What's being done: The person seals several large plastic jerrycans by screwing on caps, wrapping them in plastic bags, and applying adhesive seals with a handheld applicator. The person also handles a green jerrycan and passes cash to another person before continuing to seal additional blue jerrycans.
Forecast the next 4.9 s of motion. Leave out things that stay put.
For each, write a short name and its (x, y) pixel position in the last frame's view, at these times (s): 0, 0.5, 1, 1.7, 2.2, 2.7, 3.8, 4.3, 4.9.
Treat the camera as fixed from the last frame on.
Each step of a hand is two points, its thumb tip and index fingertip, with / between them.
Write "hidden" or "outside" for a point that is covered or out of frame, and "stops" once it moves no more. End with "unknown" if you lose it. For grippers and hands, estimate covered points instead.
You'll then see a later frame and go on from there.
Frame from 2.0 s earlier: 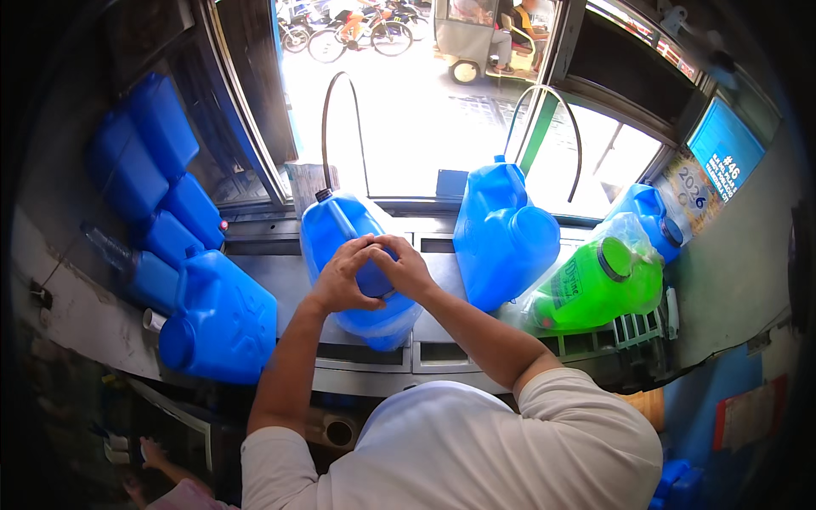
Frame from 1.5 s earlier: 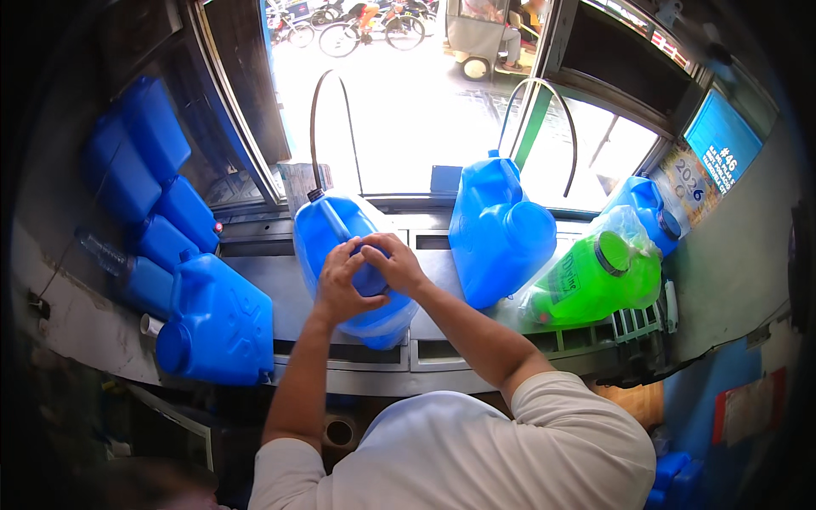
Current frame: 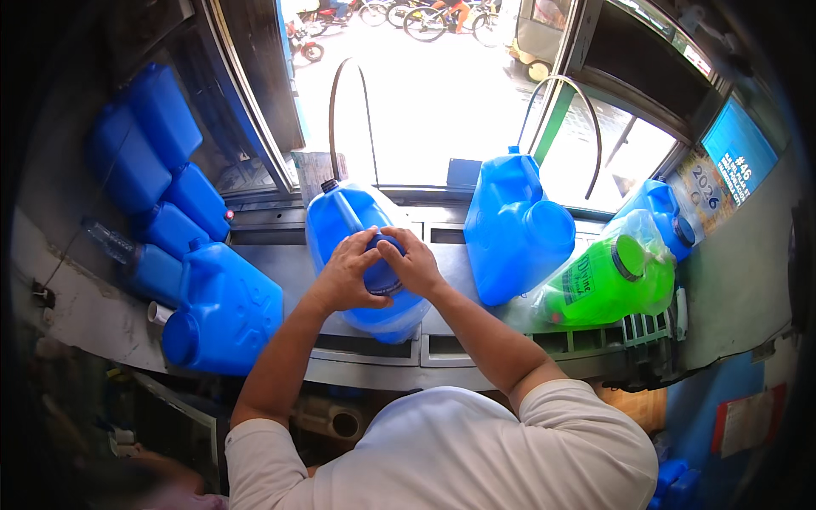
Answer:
blue jerrycan with dark sealed caps: (363, 259) (365, 256) (366, 255) (368, 255) (367, 255) (394, 253) (398, 267) (395, 274) (403, 280)
clear plastic bag: (398, 321) (398, 321) (398, 321) (398, 321) (398, 321) (398, 321) (355, 242) (361, 232) (398, 228)
left hand: (390, 304)/(387, 245) (390, 298)/(373, 244) (398, 298)/(373, 242) (405, 290)/(383, 236) (402, 306)/(339, 266) (374, 323)/(351, 255) (389, 332)/(322, 306) (369, 324)/(340, 282) (277, 233)/(279, 225)
right hand: (381, 245)/(382, 236) (375, 238)/(375, 227) (369, 237)/(363, 233) (373, 240)/(369, 227) (368, 236)/(360, 235) (380, 283)/(386, 258) (454, 130)/(443, 133) (456, 205)/(447, 208) (496, 206)/(493, 193)

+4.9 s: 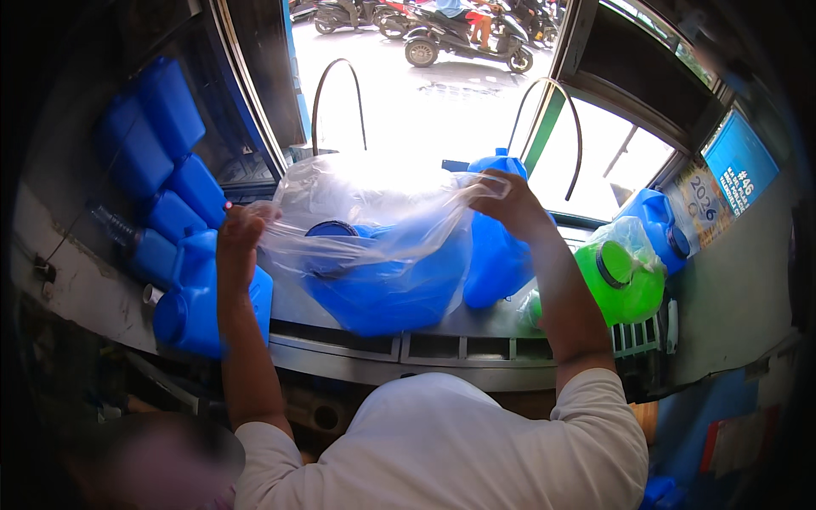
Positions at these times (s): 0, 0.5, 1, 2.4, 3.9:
clear plastic bag: (376, 223) (369, 229) (373, 227) (373, 201) (355, 217)
left hand: (259, 220)/(263, 214) (208, 208)/(217, 194) (207, 209)/(213, 200) (206, 178)/(212, 185) (217, 232)/(189, 213)
right hand: (468, 203)/(467, 191) (529, 153)/(528, 150) (532, 167)/(531, 159) (515, 111)/(517, 109) (494, 193)/(461, 177)

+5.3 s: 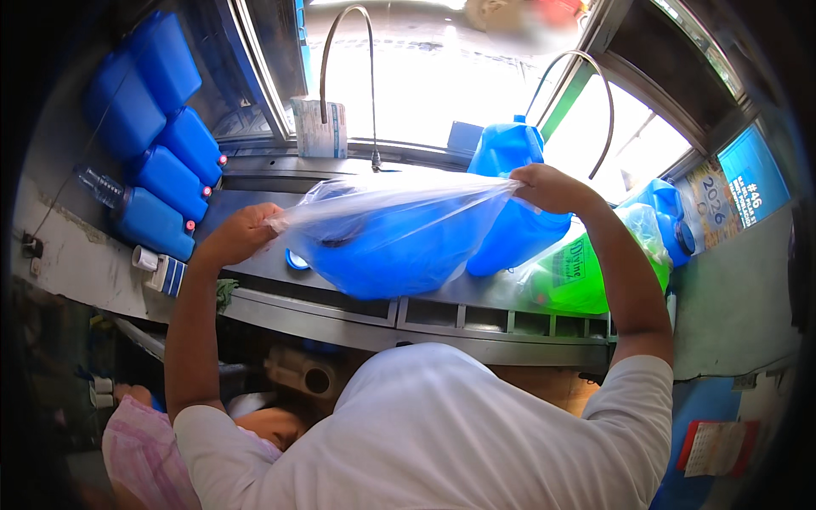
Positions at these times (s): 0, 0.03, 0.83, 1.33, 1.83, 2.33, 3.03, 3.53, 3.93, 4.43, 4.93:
clear plastic bag: (393, 217) (392, 217) (385, 190) (390, 194) (393, 202) (387, 188) (402, 203) (389, 201) (388, 202) stops
left hand: (285, 223)/(278, 237) (285, 224)/(278, 238) (260, 195)/(285, 176) (295, 201)/(296, 192) (293, 199)/(285, 205) (272, 194)/(294, 177) (269, 198)/(259, 215) (372, 197)/(382, 160) (375, 187)/(378, 181) (367, 173)/(364, 172) (361, 187)/(358, 181)
right hand: (512, 194)/(511, 196) (513, 195)/(513, 196) (498, 166)/(480, 151) (481, 164)/(478, 161) (485, 177)/(504, 186) (486, 157)/(465, 144) (512, 179)/(527, 183) (385, 206)/(389, 179) (383, 197)/(384, 195) (382, 194)/(382, 191) (398, 164)/(397, 164)

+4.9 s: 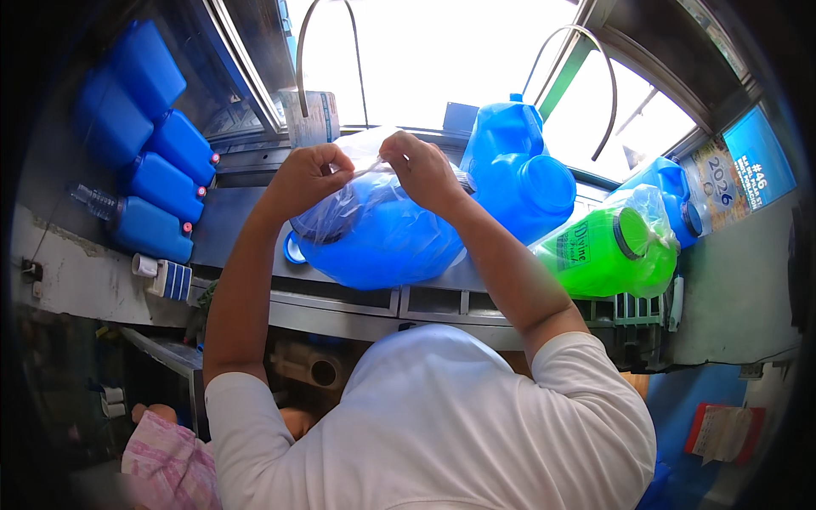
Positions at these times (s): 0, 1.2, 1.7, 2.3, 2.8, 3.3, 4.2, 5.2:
clear plastic bag: (372, 194) (374, 202) (375, 198) (370, 198) (376, 197) (377, 203) stops
left hand: (349, 180)/(346, 174) (353, 188)/(342, 186) (393, 161)/(380, 179) (396, 172)/(381, 187) (363, 185)/(370, 174) (385, 189)/(398, 147) (379, 192)/(374, 182) (368, 170)/(365, 168)
right hand: (387, 153)/(386, 152) (398, 212)/(409, 213) (401, 201)/(412, 202) (388, 224)/(400, 222) (380, 193)/(383, 176) (387, 188)/(391, 160) (389, 180)/(390, 176) (412, 196)/(417, 182)

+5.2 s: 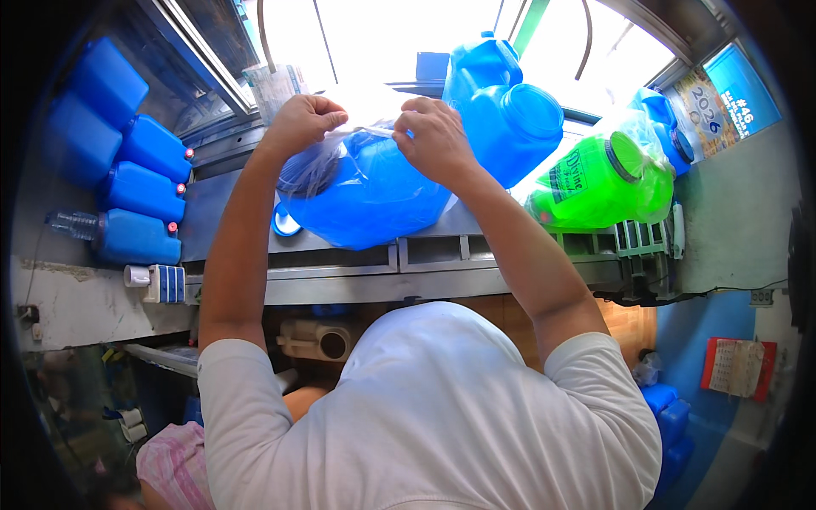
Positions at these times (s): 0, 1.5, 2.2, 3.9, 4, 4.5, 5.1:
clear plastic bag: (366, 150) (347, 129) stops
green jerrycan wrapped in plastic: (599, 177) (599, 177) (599, 177) (620, 175) (620, 172) (611, 100) (576, 75)
left hand: (345, 119)/(342, 119) (577, 81)/(570, 66) (511, 58)/(494, 48) (625, 182)/(615, 139) (624, 191)/(616, 141) (622, 129)/(603, 95) (545, 135)/(520, 117)
right hand: (395, 136)/(398, 121) (657, 163)/(660, 151) (667, 126)/(667, 119) (624, 218)/(616, 215) (625, 208)/(615, 204) (621, 129)/(616, 129) (610, 96)/(596, 93)

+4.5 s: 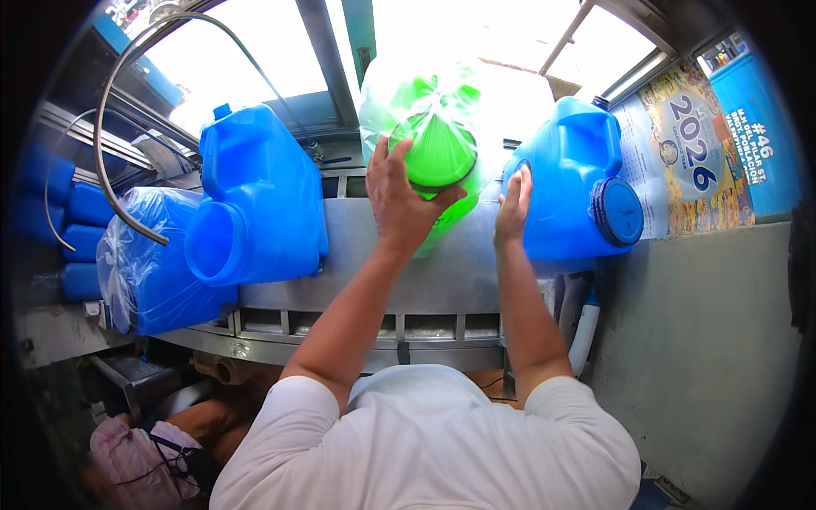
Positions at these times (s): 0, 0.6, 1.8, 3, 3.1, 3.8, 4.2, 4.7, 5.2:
green jerrycan wrapped in plastic: (427, 147) (455, 86) (281, 73) (240, 71) stops
uncapped blue jerrycan: (255, 198) (255, 198) (255, 198) (255, 198) (255, 198) (261, 210) (227, 225) (300, 257) (389, 268)
round blue lid with white liner and small cap: hidden hidden hidden hidden hidden (172, 276) (180, 281) (208, 358) (307, 283)
left hand: (462, 194)/(407, 141) (403, 182)/(373, 159) (403, 201)/(379, 180) (235, 364)/(229, 365) (214, 360)/(209, 361) (185, 293)/(179, 287) (194, 291)/(189, 287) (222, 377)/(219, 374) (308, 302)/(305, 301)
right hand: (502, 176)/(514, 169) (520, 113)/(507, 108) (326, 41)/(325, 40) (499, 102)/(504, 92) (486, 119)/(486, 108) (280, 130)/(305, 112) (246, 148)/(268, 154) (319, 214)/(343, 192) (439, 228)/(457, 203)

